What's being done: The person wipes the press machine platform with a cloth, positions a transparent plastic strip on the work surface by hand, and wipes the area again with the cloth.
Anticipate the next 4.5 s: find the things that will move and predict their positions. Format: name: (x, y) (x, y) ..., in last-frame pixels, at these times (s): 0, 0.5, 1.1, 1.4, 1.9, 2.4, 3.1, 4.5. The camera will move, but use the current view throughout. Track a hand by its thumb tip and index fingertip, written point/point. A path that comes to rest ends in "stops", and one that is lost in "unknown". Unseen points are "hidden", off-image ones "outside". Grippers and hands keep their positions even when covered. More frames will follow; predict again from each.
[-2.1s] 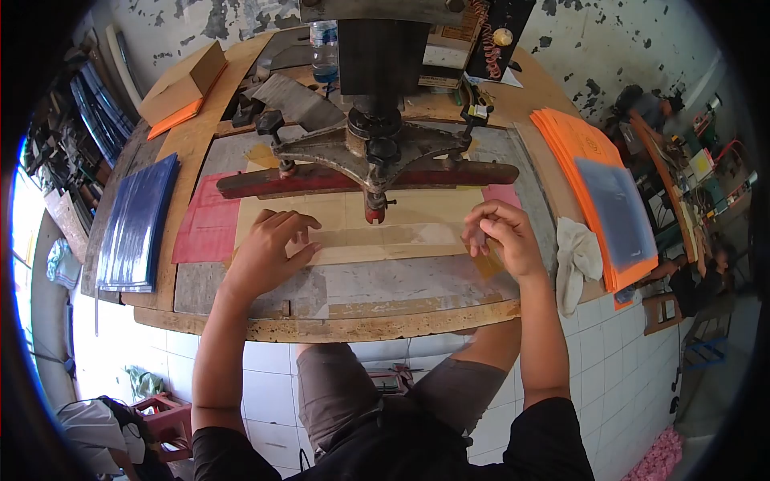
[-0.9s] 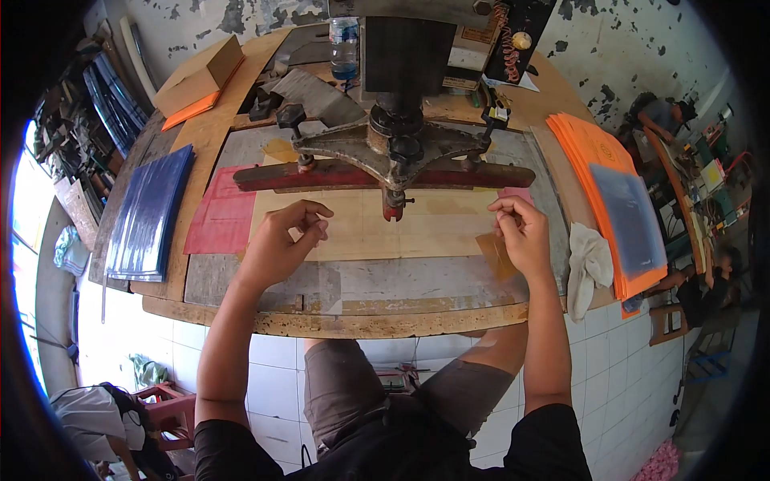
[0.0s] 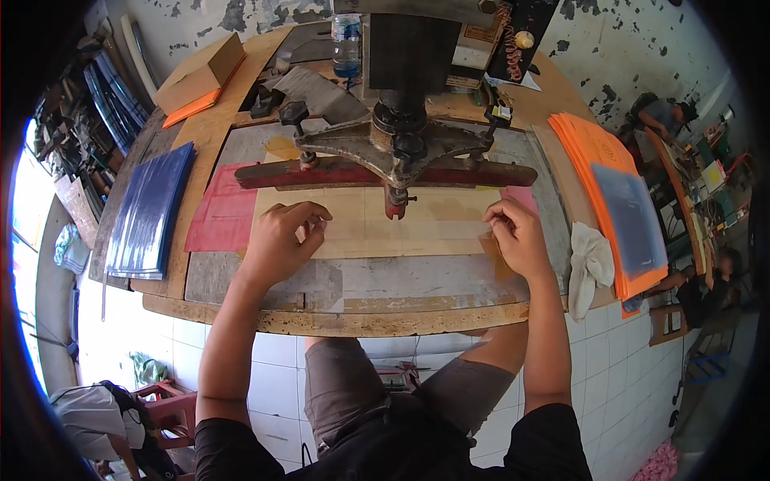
left hand: (320, 228)/(323, 219) (317, 228)/(326, 222) (319, 233)/(328, 226) (326, 238)/(334, 227) (329, 234)/(328, 229) (328, 235)/(328, 229) (329, 234)/(328, 226) (349, 267)/(360, 253)
right hand: (495, 220)/(487, 218) (494, 221)/(481, 221) (485, 228)/(479, 222) (481, 233)/(476, 225) (484, 234)/(484, 230) (483, 232)/(483, 228) (486, 227)/(484, 221) (454, 263)/(446, 250)

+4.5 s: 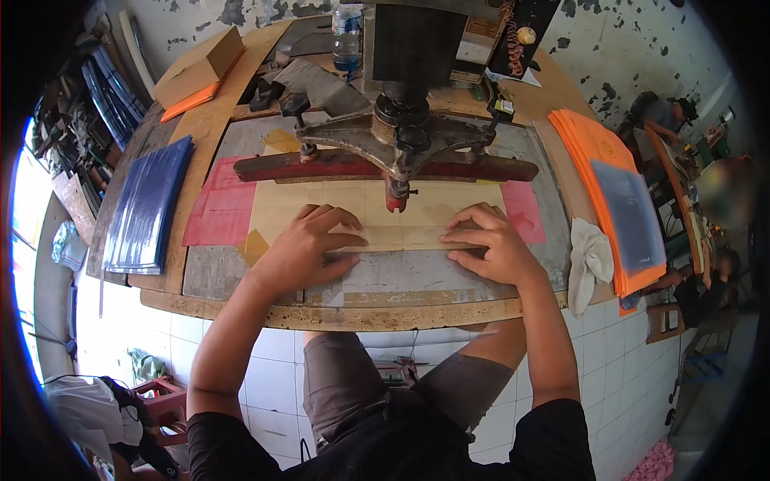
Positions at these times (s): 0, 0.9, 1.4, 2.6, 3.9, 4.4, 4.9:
transparent plastic sheet: (411, 277) (440, 288) (437, 311) (451, 296) (438, 297) (435, 294) (448, 291)
white cloth: (588, 257) (588, 257) (588, 255) (407, 275) (465, 244) (474, 250) (536, 235)
left hand: (349, 261)/(360, 246) (359, 296)/(367, 274) (399, 351)/(391, 316) (393, 335)/(404, 322) (392, 337)/(398, 306) (387, 335)/(384, 311) (394, 331)/(387, 298)
right hand: (454, 257)/(447, 244) (524, 227)/(540, 207) (590, 257)/(597, 246) (422, 310)/(415, 279) (470, 267)/(472, 237) (472, 280)/(476, 242) (531, 251)/(538, 227)

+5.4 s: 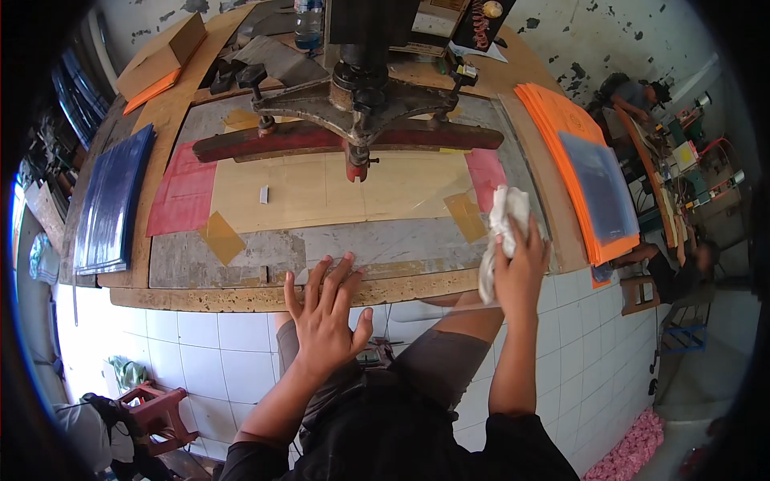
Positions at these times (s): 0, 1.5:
white cloth: (505, 224) (469, 208)
right hand: (496, 242)/(508, 218) (463, 224)/(475, 196)

